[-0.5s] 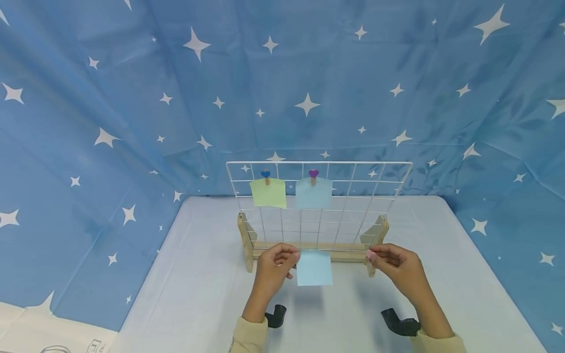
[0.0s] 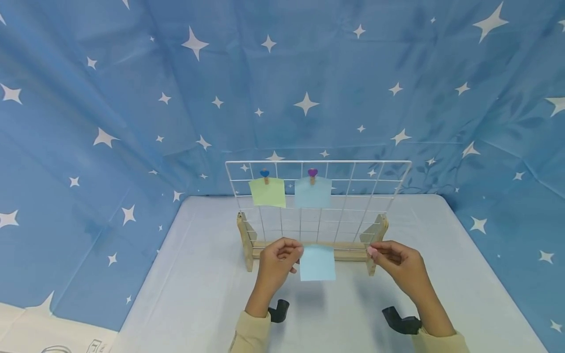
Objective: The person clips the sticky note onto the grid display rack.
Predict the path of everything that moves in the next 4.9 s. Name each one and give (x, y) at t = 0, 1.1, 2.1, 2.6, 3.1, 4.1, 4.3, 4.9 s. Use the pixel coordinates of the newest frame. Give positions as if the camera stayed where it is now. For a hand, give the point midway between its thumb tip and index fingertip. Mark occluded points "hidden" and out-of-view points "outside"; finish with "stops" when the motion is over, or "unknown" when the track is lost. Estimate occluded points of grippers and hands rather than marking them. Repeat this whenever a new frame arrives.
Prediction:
light blue sticky note: (317, 264) (332, 260) (332, 251) (334, 246) (336, 242) (341, 234) (341, 232) (344, 229)
wooden clip with pink heart: (371, 253) (375, 244) (370, 239) (373, 233) (374, 230) (375, 224) (375, 222) (375, 216)
left hand: (307, 250) (322, 245) (322, 237) (323, 231) (326, 226) (330, 218) (331, 215) (334, 213)
right hand: (375, 250) (379, 244) (376, 237) (378, 231) (380, 228) (381, 219) (382, 217) (382, 211)

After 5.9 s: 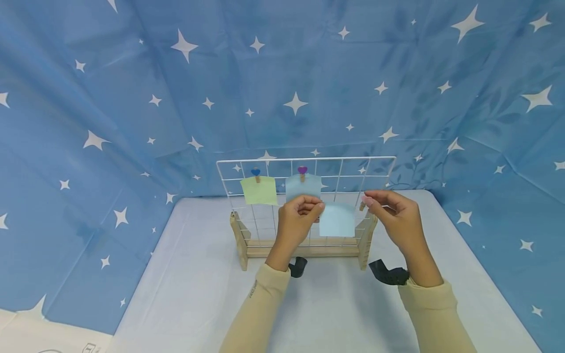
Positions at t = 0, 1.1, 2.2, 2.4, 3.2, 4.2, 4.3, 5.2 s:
light blue sticky note: (337, 220) (345, 210) (348, 201) (348, 199) (351, 194) (351, 192) stops
wooden clip with pink heart: (364, 202) (366, 196) (368, 187) (368, 185) (368, 178) (361, 172) (358, 172) (354, 172)
left hand: (328, 204) (334, 196) (338, 187) (338, 185) (341, 180) (341, 178) (341, 178) (339, 182)
right hand: (370, 197) (374, 191) (374, 180) (375, 179) (375, 173) (368, 167) (365, 168) (363, 170)

